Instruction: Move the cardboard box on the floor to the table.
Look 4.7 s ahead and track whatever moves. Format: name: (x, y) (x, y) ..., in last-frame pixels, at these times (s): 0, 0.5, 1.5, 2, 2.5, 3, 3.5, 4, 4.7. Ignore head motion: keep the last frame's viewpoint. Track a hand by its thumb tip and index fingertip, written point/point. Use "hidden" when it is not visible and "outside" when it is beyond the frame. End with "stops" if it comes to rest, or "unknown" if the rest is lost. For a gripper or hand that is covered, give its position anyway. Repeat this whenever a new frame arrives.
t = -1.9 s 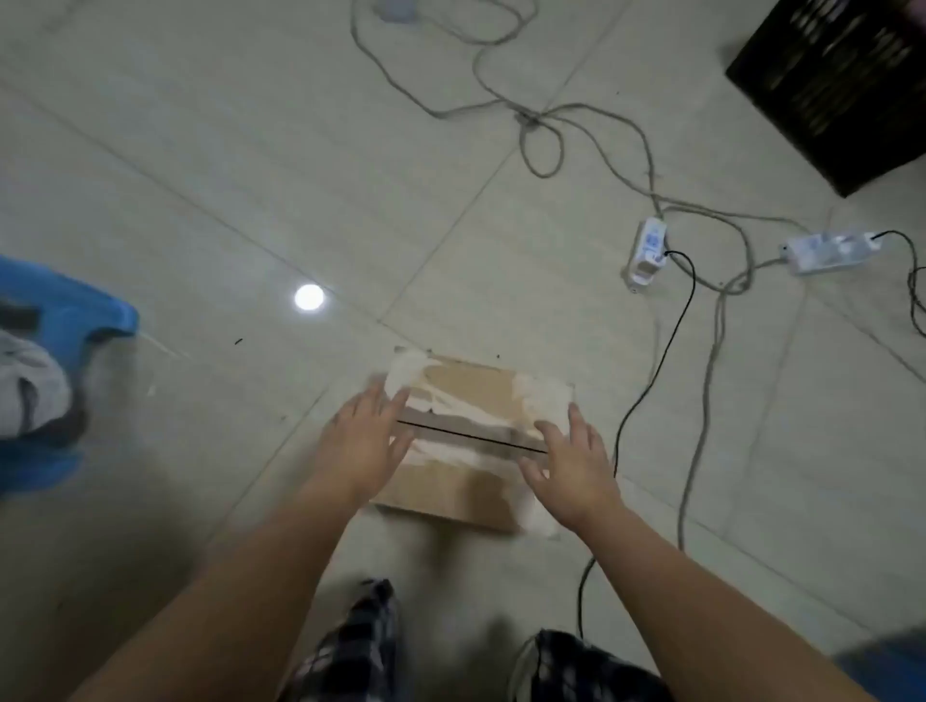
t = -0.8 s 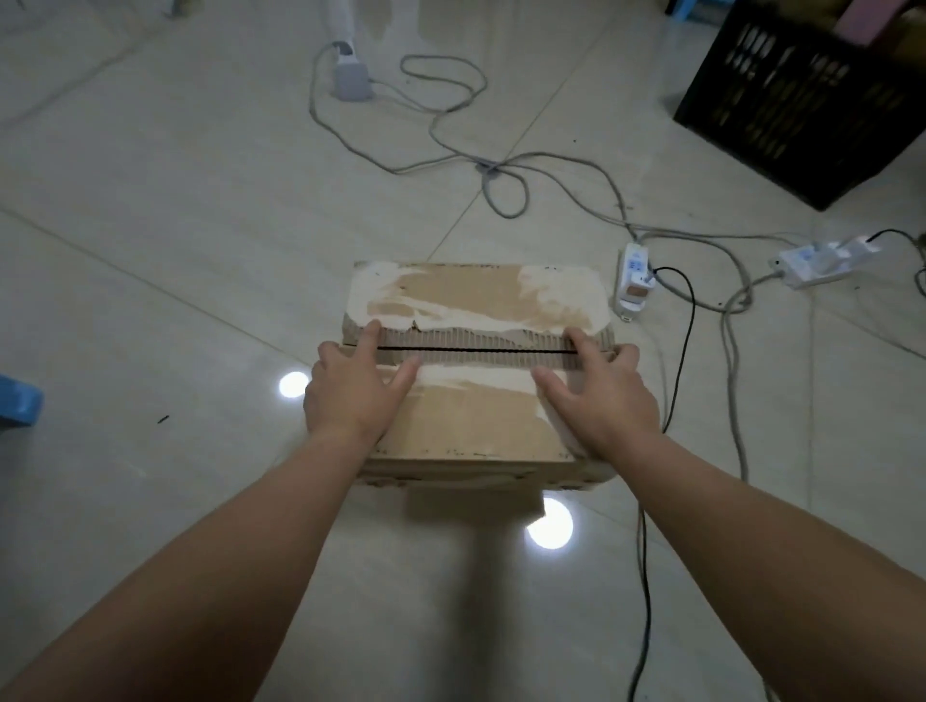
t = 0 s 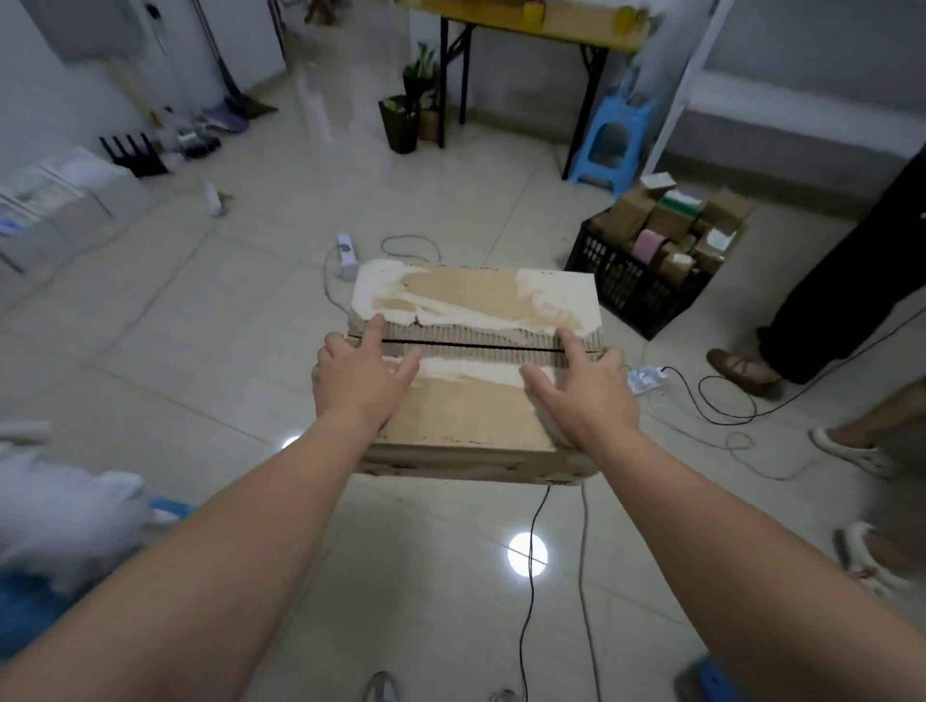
cardboard box with torn white patches: (475, 368) (434, 289) (430, 82) (402, 49) (432, 16) (448, 2) outside outside outside
left hand: (413, 343)/(372, 310) (362, 264)/(317, 225) (384, 70)/(359, 51) (371, 40)/(356, 27) (407, 8)/outside outside outside outside outside
right hand: (527, 361)/(563, 322) (498, 282)/(548, 238) (470, 79)/(500, 62) (432, 52)/(459, 47) (458, 15)/(481, 11) outside outside outside outside

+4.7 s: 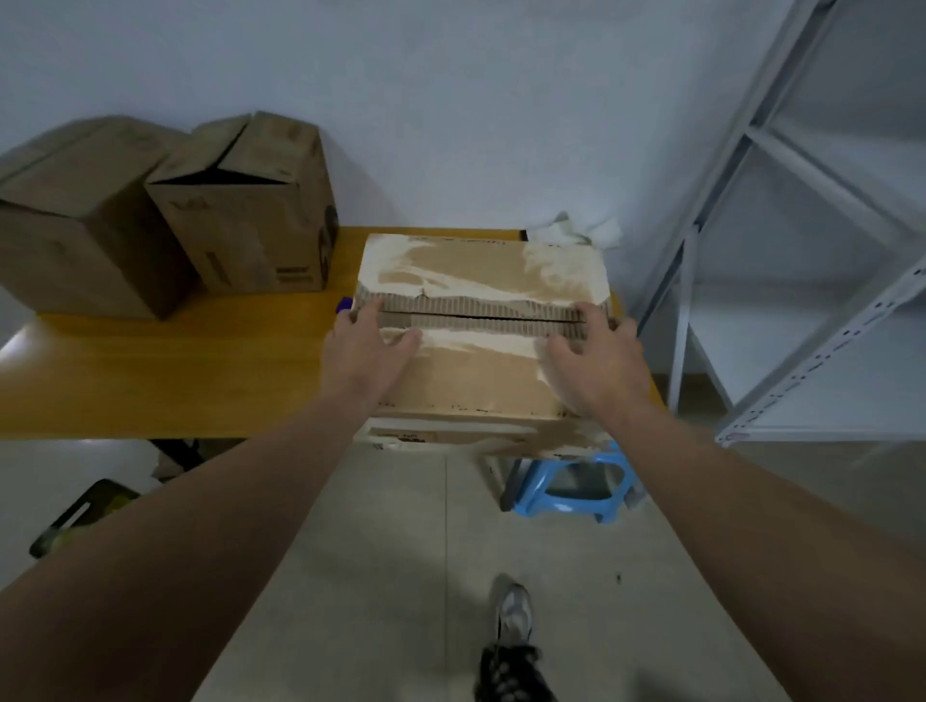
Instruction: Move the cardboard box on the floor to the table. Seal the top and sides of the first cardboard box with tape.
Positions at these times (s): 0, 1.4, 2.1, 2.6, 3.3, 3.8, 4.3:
cardboard box with torn white patches: (482, 343) (429, 265) stops
blue and orange tape dispenser: (344, 307) (344, 307) (291, 319) (350, 222) (397, 207) (438, 220) (401, 235)
left hand: (414, 323)/(375, 290) (341, 261)/(323, 254) (275, 321)/(263, 305) (322, 217)/(321, 199) (365, 164)/(374, 178) (311, 203)/(314, 214) (317, 240)/(308, 255)
right hand: (556, 329)/(577, 300) (366, 263)/(371, 249) (342, 260)/(343, 248) (324, 197)/(362, 163) (385, 201)/(399, 139) (416, 214)/(405, 170) (381, 232)/(366, 204)

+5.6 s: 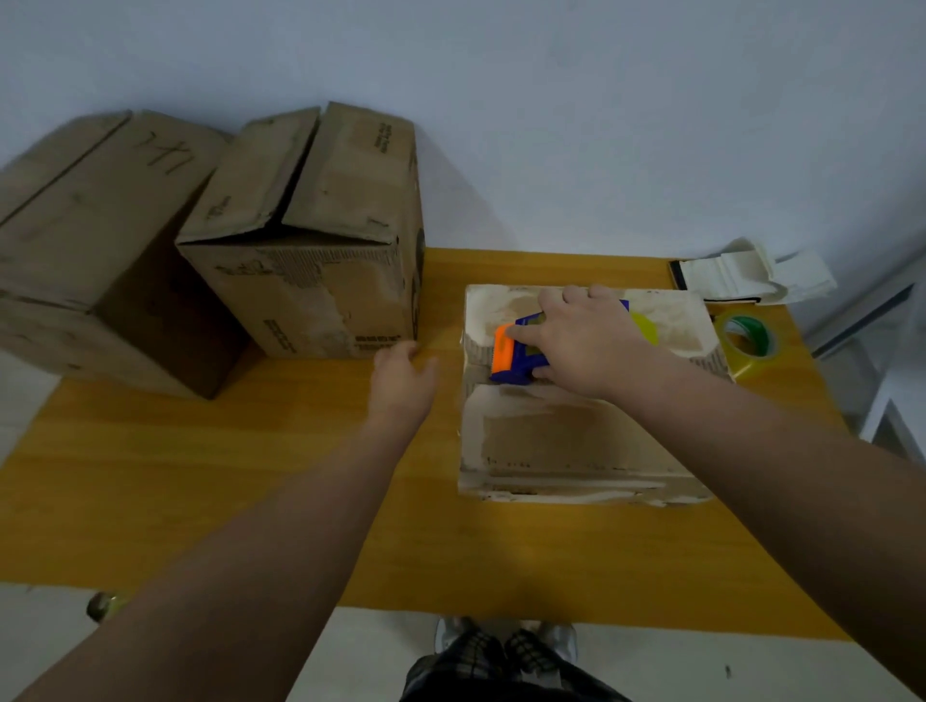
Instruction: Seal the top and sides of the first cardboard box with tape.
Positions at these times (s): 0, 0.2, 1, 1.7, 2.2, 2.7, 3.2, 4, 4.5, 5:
cardboard box with torn white patches: (593, 398) (593, 398) (593, 398) (607, 394) (605, 399) (569, 394) (563, 395) (559, 395) (562, 396) (567, 386)
blue and orange tape dispenser: (550, 352) (553, 348) (559, 346) (641, 348) (645, 356) (602, 354) (686, 364) (692, 363) (801, 364) (803, 371)
left hand: (437, 353)/(408, 340) (491, 356)/(472, 346) (515, 415)/(485, 317) (508, 417)/(492, 322) (542, 398)/(462, 319) (533, 405)/(492, 326) (575, 405)/(526, 332) (624, 414)/(570, 336) (622, 419)/(568, 335) (739, 433)/(666, 343)
right hand: (523, 361)/(504, 313) (521, 362)/(500, 311) (537, 358)/(515, 299) (620, 367)/(587, 310) (617, 364)/(586, 311) (565, 365)/(541, 311) (645, 367)/(620, 325) (645, 374)/(622, 322) (758, 378)/(724, 320) (749, 374)/(718, 326)

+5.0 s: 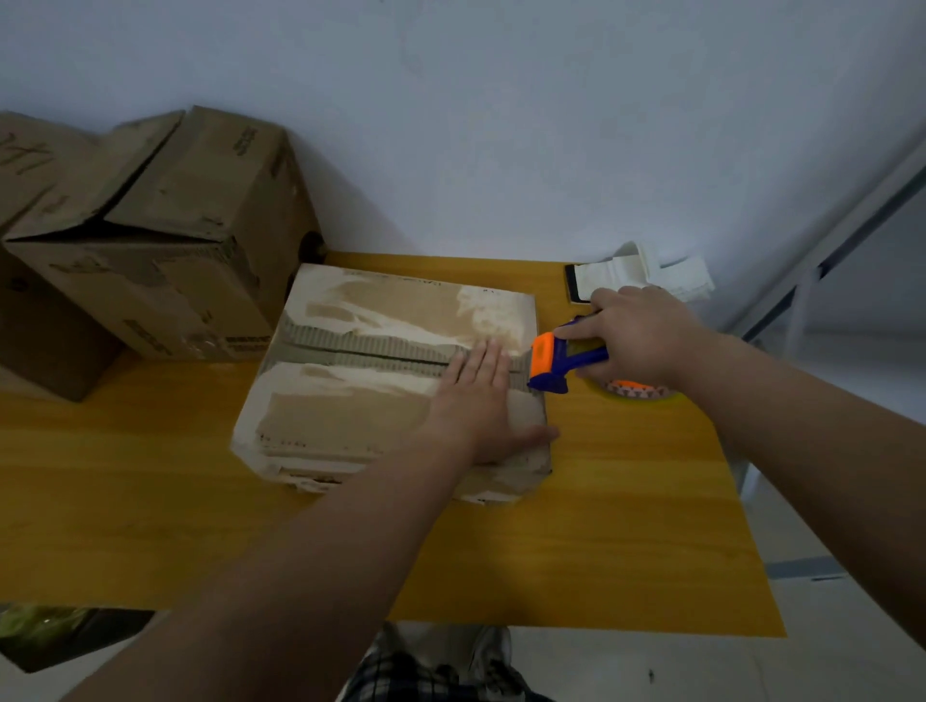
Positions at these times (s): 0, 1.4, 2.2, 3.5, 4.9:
cardboard box with torn white patches: (398, 382) (433, 314) (435, 310) (440, 333) (437, 316)
blue and orange tape dispenser: (596, 363) (615, 426) (578, 441) (559, 459) (559, 459)
left hand: (557, 426)/(504, 340) (526, 356)/(511, 306) (502, 360)/(498, 308) (484, 398)/(494, 341) (490, 408)/(475, 335)
right hand: (564, 368)/(545, 322) (589, 419)/(599, 393) (598, 410)/(607, 409) (501, 428)/(516, 412) (504, 398)/(495, 345)

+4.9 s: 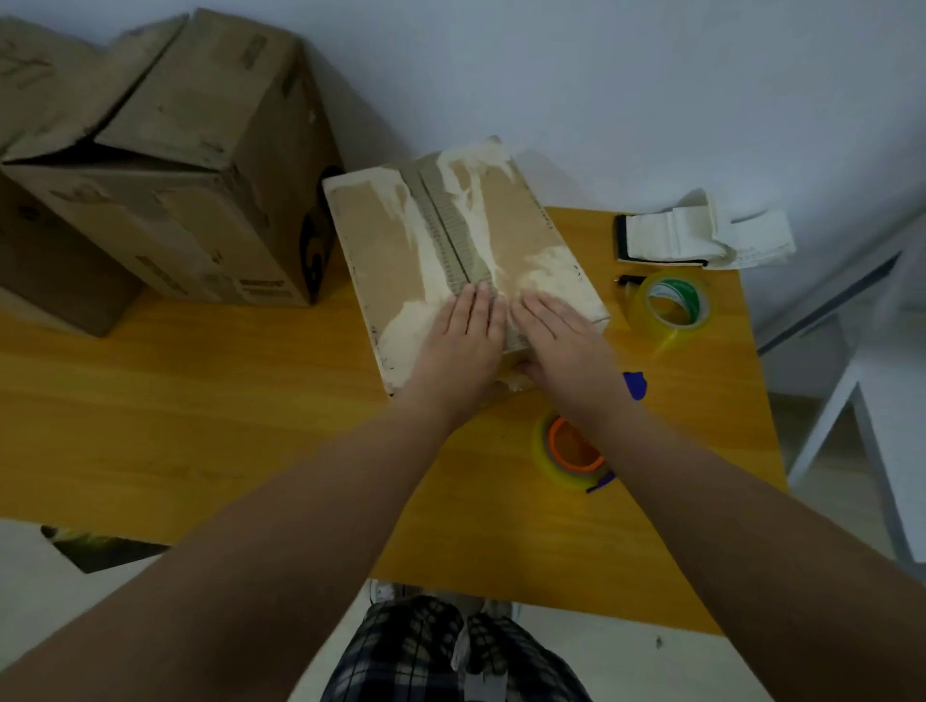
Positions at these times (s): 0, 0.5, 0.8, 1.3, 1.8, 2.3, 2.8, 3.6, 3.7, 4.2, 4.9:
blue and orange tape dispenser: (583, 437) (586, 434) (584, 439) (528, 429) (432, 415) (396, 381) (413, 338) (422, 323) stops
left hand: (512, 376)/(501, 292) (481, 366)/(502, 314) (464, 375)/(487, 330) (499, 316)/(505, 396) (382, 342)/(371, 377) (259, 303)/(253, 333) (292, 297)/(247, 323) (335, 316)/(320, 343) (343, 320)/(334, 338) (298, 301)/(332, 307) (340, 335)/(367, 281)
right hand: (528, 365)/(524, 305) (585, 437)/(650, 407) (586, 439)/(621, 430) (530, 445)/(557, 378) (436, 437)/(453, 348) (392, 413)/(384, 299) (405, 347)/(397, 279) (410, 330)/(397, 274) (411, 331)/(396, 273) stops

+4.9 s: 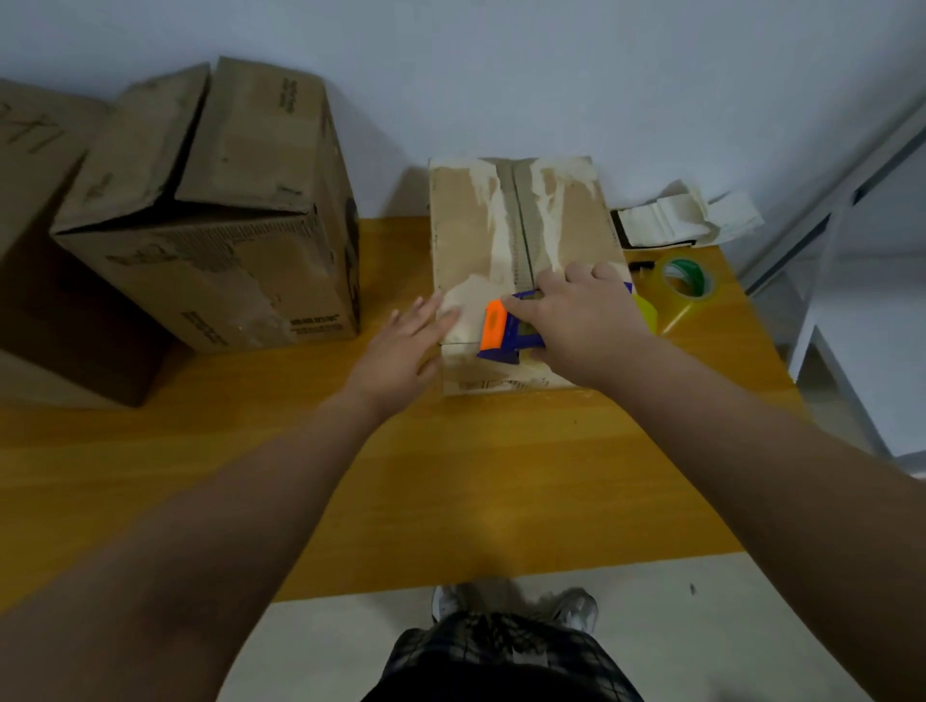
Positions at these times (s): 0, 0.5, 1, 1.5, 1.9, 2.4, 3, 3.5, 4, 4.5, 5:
blue and orange tape dispenser: (544, 327) (542, 322) (540, 321) (611, 309) (634, 320) (642, 324) (690, 328) (642, 336) (740, 338) (734, 346) (676, 365)
left hand: (432, 354)/(455, 299) (455, 347)/(472, 290) (471, 366)/(470, 310) (474, 364)/(464, 295) (489, 358)/(470, 291) (549, 352)/(553, 297) (594, 355)/(583, 299) (558, 368)/(555, 311) (601, 376)/(583, 311) (591, 367)/(582, 307) (596, 352)/(578, 310)
right hand: (529, 340)/(505, 290) (523, 335)/(501, 281) (518, 333)/(502, 288) (587, 336)/(555, 272) (608, 336)/(579, 289) (613, 342)/(587, 283) (669, 342)/(640, 287) (624, 349)/(598, 291) (718, 360)/(693, 293) (722, 379)/(695, 308) (657, 371)/(637, 337)

